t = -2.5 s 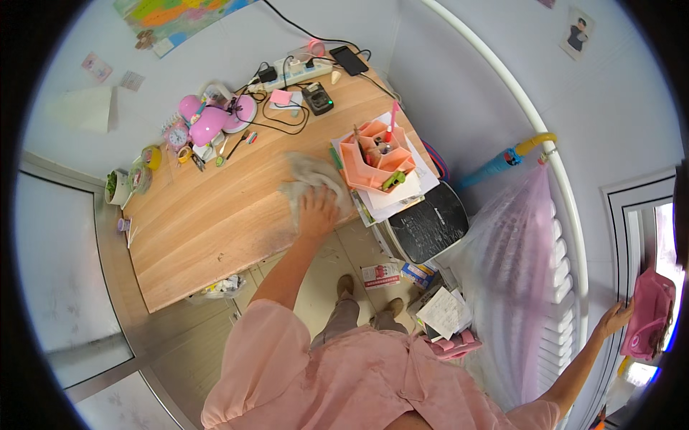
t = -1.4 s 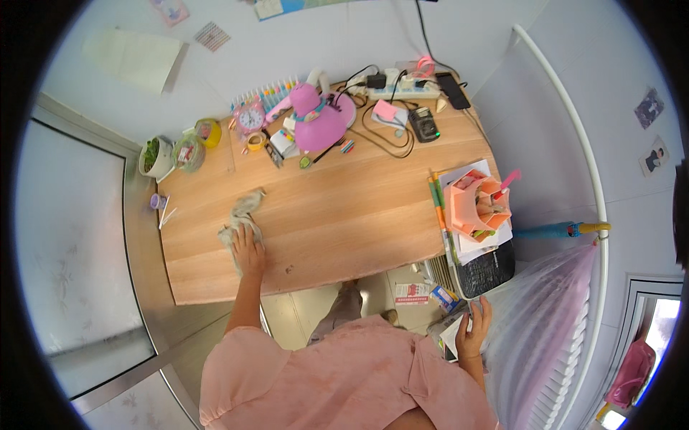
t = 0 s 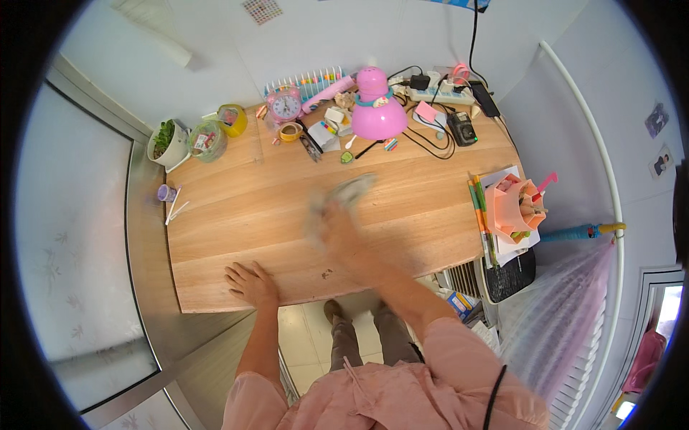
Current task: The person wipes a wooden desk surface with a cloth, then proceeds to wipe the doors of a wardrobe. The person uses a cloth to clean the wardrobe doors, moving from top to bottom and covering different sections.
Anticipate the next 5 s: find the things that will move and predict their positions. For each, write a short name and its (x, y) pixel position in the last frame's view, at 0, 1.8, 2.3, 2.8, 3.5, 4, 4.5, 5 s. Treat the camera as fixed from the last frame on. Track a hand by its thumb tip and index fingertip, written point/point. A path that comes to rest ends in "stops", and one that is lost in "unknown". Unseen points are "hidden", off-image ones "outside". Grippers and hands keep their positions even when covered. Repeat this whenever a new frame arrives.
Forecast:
grey-beige cleaning cloth: (336, 204) (258, 168) (230, 187) (218, 172) (194, 179) (213, 170) (215, 199) (212, 294)
long white stick: (172, 206) (172, 206) (172, 206) (172, 206) (180, 164) (180, 170) stops
short white stick: (179, 211) (179, 211) (179, 211) (179, 211) (185, 168) stops
left hand: (255, 264)/(233, 265) (221, 275)/(204, 277) stops
right hand: (329, 229)/(329, 212) (265, 192)/(254, 182) (240, 213)/(226, 203) (224, 200)/(217, 189) (198, 202)/(187, 195) (218, 197)/(209, 190) (226, 219)/(217, 213) (240, 306)/(224, 306)

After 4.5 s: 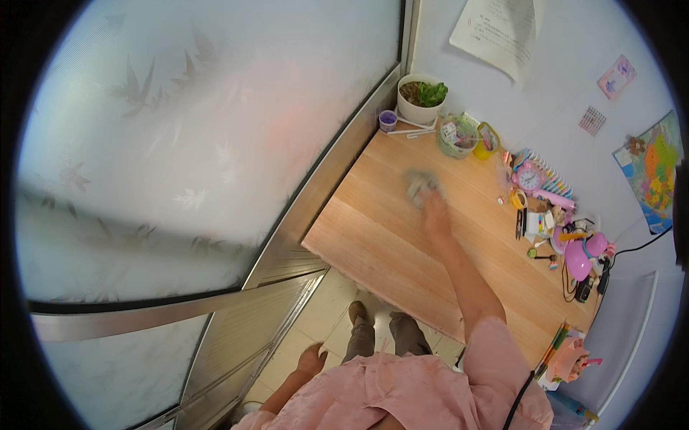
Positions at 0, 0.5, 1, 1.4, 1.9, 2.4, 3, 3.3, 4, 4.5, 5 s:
grey-beige cleaning cloth: (422, 187) (342, 253) (379, 271) (478, 249) (289, 254) (316, 206) (372, 126) (365, 141) (337, 181) (302, 205) (371, 95)
left hand: (324, 352)/(321, 343) (295, 373)/(294, 371) (283, 334)/(284, 330) (295, 380)/(292, 376) (234, 357)/(230, 348) (150, 319)/(120, 319) (154, 305)/(107, 320) (152, 303)/(106, 319) (152, 304)/(114, 315) (153, 300)/(120, 302) (152, 309)/(120, 313)
right hand: (417, 211)/(412, 199) (359, 283)/(346, 272) (391, 290)/(383, 277) (454, 262)/(460, 252) (296, 254)/(302, 240) (312, 195)/(324, 189) (374, 119)/(381, 120) (357, 137)/(364, 137) (327, 178)/(338, 171) (290, 208)/(297, 191) (374, 92)/(383, 81)

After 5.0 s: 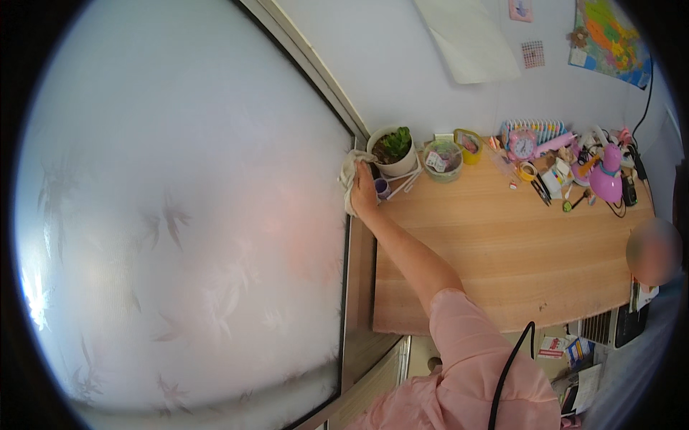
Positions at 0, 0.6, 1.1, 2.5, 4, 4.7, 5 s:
grey-beige cleaning cloth: (355, 177) (277, 34) (346, 113) (126, 54) hidden hidden hidden
left hand: outside outside outside (286, 422)/outside (293, 410)/(277, 415) (298, 409)/(293, 411) (290, 415)/(279, 419)
right hand: (356, 174)/(357, 159) (278, 26)/(285, 13) (341, 105)/(341, 103) (137, 77)/(129, 61) unknown

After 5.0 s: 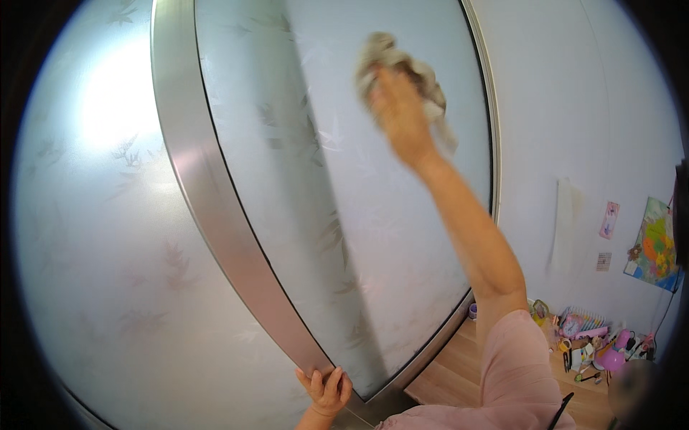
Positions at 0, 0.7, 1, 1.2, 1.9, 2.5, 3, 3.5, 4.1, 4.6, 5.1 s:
grey-beige cleaning cloth: (404, 86) (311, 264) (372, 178) (332, 273) (421, 250) (424, 278) (437, 294) (403, 307) (349, 340) (253, 120) (191, 133)
left hand: (338, 378)/(338, 372) (335, 377)/(334, 369) (341, 372)/(343, 364) (339, 372)/(341, 365) (336, 370)/(330, 361) (339, 367)/(328, 357) (327, 372)/(315, 363) (329, 373)/(316, 364) (346, 380)/(331, 366) outside outside
right hand: (366, 107)/(367, 79) (312, 307)/(301, 278) (346, 208)/(353, 169) (321, 301)/(322, 269) (396, 240)/(394, 228) (405, 276)/(413, 258) (423, 283)/(421, 273) (390, 307)/(391, 289) (343, 339)/(336, 331) (213, 112)/(208, 69) (170, 136)/(167, 98)

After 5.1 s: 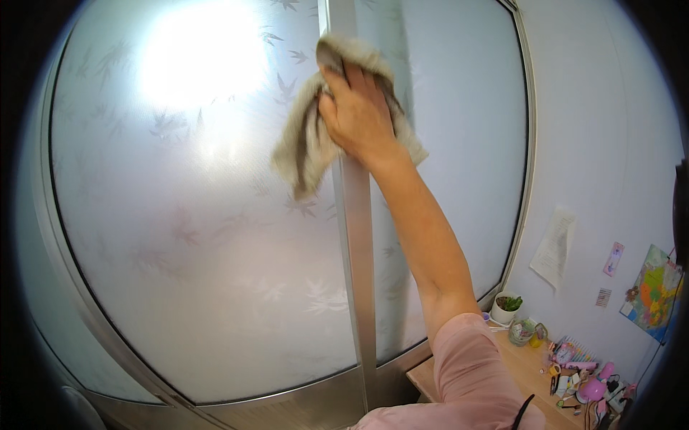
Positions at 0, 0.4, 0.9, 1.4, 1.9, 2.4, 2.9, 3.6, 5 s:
grey-beige cleaning cloth: (342, 107) (322, 243) (264, 218) (276, 235) (235, 158) (201, 77) (189, 88) (105, 184) (254, 288)
left hand: (306, 429)/(301, 426) outside (274, 366)/(267, 347) (315, 228)/(294, 190) (286, 162)/(264, 127) (213, 58)/(202, 31) (235, 70)/(211, 46) (139, 161)/(105, 147) (277, 294)/(274, 264)
right hand: (327, 104)/(327, 78) (314, 252)/(307, 236) (256, 224)/(236, 184) (324, 241)/(323, 199) (371, 333)/(373, 318) (351, 326)/(360, 312) (353, 325)/(361, 312) (356, 326)/(364, 313) (359, 323)/(367, 309)

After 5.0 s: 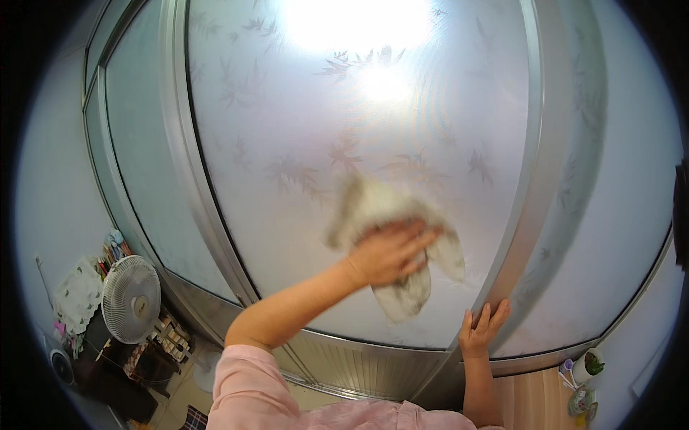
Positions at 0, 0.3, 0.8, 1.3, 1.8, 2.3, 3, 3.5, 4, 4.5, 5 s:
grey-beige cleaning cloth: (395, 239) (291, 170) (312, 327) (225, 175) (360, 309) (366, 328) (396, 320) (424, 253) (450, 231) (430, 310) (437, 54)
left hand: (415, 254)/(425, 223) (316, 167)/(297, 130) (321, 316)/(300, 307) (255, 165)/(230, 145) (353, 301)/(338, 285) (385, 322)/(375, 311) (421, 324)/(419, 318) (459, 264)/(456, 240) (460, 240)/(471, 211) (427, 321)/(445, 309) (472, 63)/(458, 18)

